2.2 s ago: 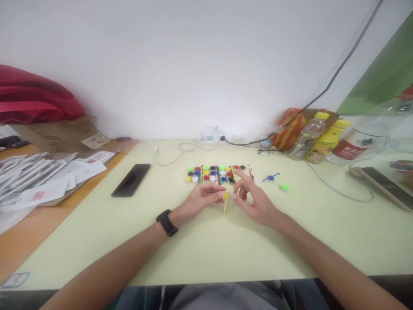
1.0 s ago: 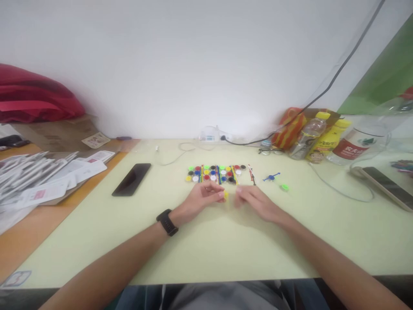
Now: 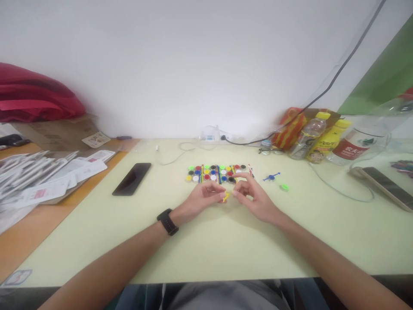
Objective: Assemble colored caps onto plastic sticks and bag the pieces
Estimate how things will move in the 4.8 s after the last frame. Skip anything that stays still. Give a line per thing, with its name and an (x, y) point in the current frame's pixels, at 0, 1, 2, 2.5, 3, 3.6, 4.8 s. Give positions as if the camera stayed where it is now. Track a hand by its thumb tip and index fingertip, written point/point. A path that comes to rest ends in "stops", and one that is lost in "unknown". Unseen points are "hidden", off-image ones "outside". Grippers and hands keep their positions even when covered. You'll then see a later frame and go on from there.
right hand: (234, 193)/(232, 179) (230, 198)/(233, 198) (239, 188)/(245, 199) (230, 197)/(229, 189) (238, 193)/(243, 210) (228, 198)/(227, 193) (231, 198)/(231, 192)

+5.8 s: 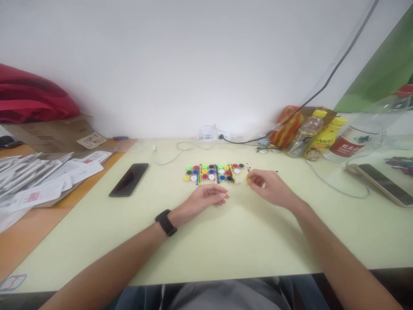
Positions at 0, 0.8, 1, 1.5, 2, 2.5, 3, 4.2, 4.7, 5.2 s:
yellow cap on yellow stick: (249, 181) (273, 183) (272, 183) (275, 184) (275, 182) (277, 181) (280, 183) stops
blue cap on blue stick: (269, 175) (269, 175) (269, 175) (269, 175) (273, 174) (279, 178) (282, 178) stops
white plastic stick: hidden hidden hidden hidden hidden hidden (250, 173) (261, 165) (249, 171) (250, 172)
right hand: (250, 185)/(250, 187) (277, 183)/(276, 186) (276, 184)/(277, 187) (283, 181)/(285, 181) (273, 184)/(270, 171) (275, 183)/(275, 180) (275, 171)/(277, 168) (257, 166)/(260, 155) (250, 175)/(246, 175) (253, 177)/(250, 176)

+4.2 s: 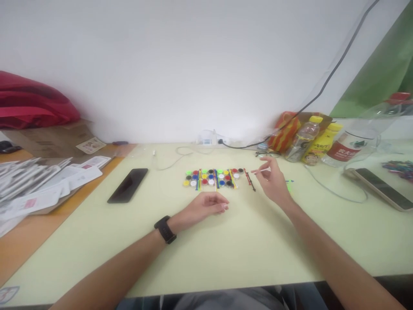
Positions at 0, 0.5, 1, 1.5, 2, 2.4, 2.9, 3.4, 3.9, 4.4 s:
white plastic stick: (260, 171) (249, 176) (249, 177) (248, 193) (231, 201) (220, 206) (224, 206) stops
white round cap: (236, 176) (236, 176) (241, 178) (242, 196) (222, 205) (224, 206) (224, 205) (225, 208) (224, 200) (225, 200)
left hand: (227, 207)/(229, 206) (228, 209)/(229, 207) (227, 208)/(229, 207) (229, 209)/(228, 206) (228, 211)/(227, 207) (230, 212)/(231, 206) (227, 210)/(228, 207) (228, 209)/(230, 208) (223, 202)/(221, 197) (224, 203)/(221, 198)
right hand: (256, 171)/(259, 160) (249, 180)/(245, 180) (252, 182)/(250, 181) (254, 192)/(252, 196) (239, 202)/(236, 203) (228, 209)/(229, 204) (232, 208)/(231, 209) (233, 204)/(232, 206) (238, 195)/(241, 169) (235, 201)/(250, 211)

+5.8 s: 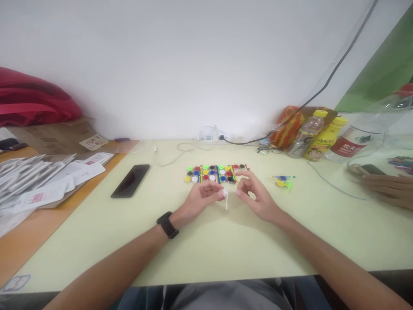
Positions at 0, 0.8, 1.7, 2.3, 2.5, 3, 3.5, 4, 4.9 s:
white plastic stick: (226, 199) (227, 196) (227, 193) (226, 194) (227, 195) (226, 193) (226, 193) (226, 199) (271, 182)
white round cap: (225, 193) (227, 194) (226, 192) (225, 192) (227, 193) (226, 191) (226, 192) (227, 196) (272, 184)
left hand: (224, 195)/(224, 190) (226, 198)/(225, 193) (224, 195)/(223, 190) (224, 195)/(223, 190) (226, 197)/(224, 192) (225, 195)/(223, 190) (225, 195)/(224, 191) (226, 194)/(228, 195) (228, 198)/(229, 201)
right hand: (237, 192)/(236, 179) (230, 198)/(234, 198) (233, 193)/(234, 194) (231, 193)/(238, 200) (228, 197)/(233, 197) (237, 188)/(236, 194) (228, 195)/(229, 189) (231, 198)/(228, 196) (275, 185)/(278, 189)

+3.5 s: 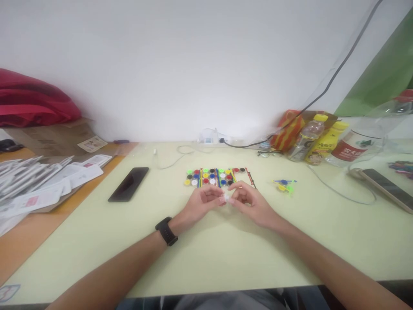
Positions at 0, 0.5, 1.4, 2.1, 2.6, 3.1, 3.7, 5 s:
white plastic stick: (227, 198) (227, 205) (272, 186) hidden hidden hidden hidden hidden
white round cap: (227, 197) (228, 201) (273, 188) hidden hidden hidden hidden hidden
black plastic stick: (252, 181) (252, 181) (252, 181) (252, 181) (252, 181) (257, 180) (253, 175) (260, 172)
red plastic stick: (250, 176) (250, 176) (250, 176) (250, 176) (250, 176) (250, 176) (250, 176) (260, 173)
red round cap: (236, 171) (236, 171) (236, 171) (236, 171) (236, 171) (236, 171) (236, 171) (255, 173)
left hand: (226, 201)/(225, 196) (228, 200)/(229, 200) (229, 203)/(230, 207) stops
right hand: (229, 200)/(230, 194) (232, 204)/(229, 201) (277, 189)/(280, 194) (257, 185)/(254, 183) (256, 184)/(253, 188) (259, 181)/(257, 186) (254, 176)/(247, 178) (263, 176)/(255, 177)

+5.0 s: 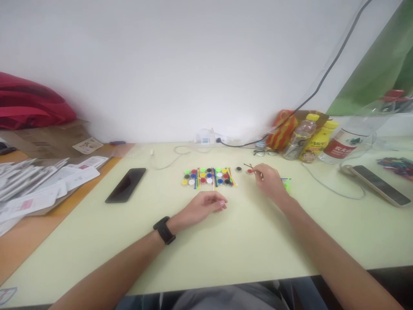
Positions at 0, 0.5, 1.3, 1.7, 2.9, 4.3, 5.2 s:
black plastic stick: (252, 169) (247, 171) (229, 197) (217, 201) (215, 203) (224, 199) (225, 197)
black round cap: (239, 169) (240, 170) (225, 206) (221, 200) (219, 199) (222, 194) (223, 196)
left hand: (226, 204)/(227, 206) (227, 204)/(227, 206) (228, 211)/(225, 206) (226, 207)/(226, 200) (224, 205)/(221, 200) (222, 199)/(219, 194) (224, 200)/(220, 196)
right hand: (258, 174)/(251, 175) (254, 178)/(248, 179) (240, 200)/(238, 199) (228, 200)/(227, 200) (231, 200)/(229, 202) (234, 191)/(246, 209) (229, 195)/(228, 189)

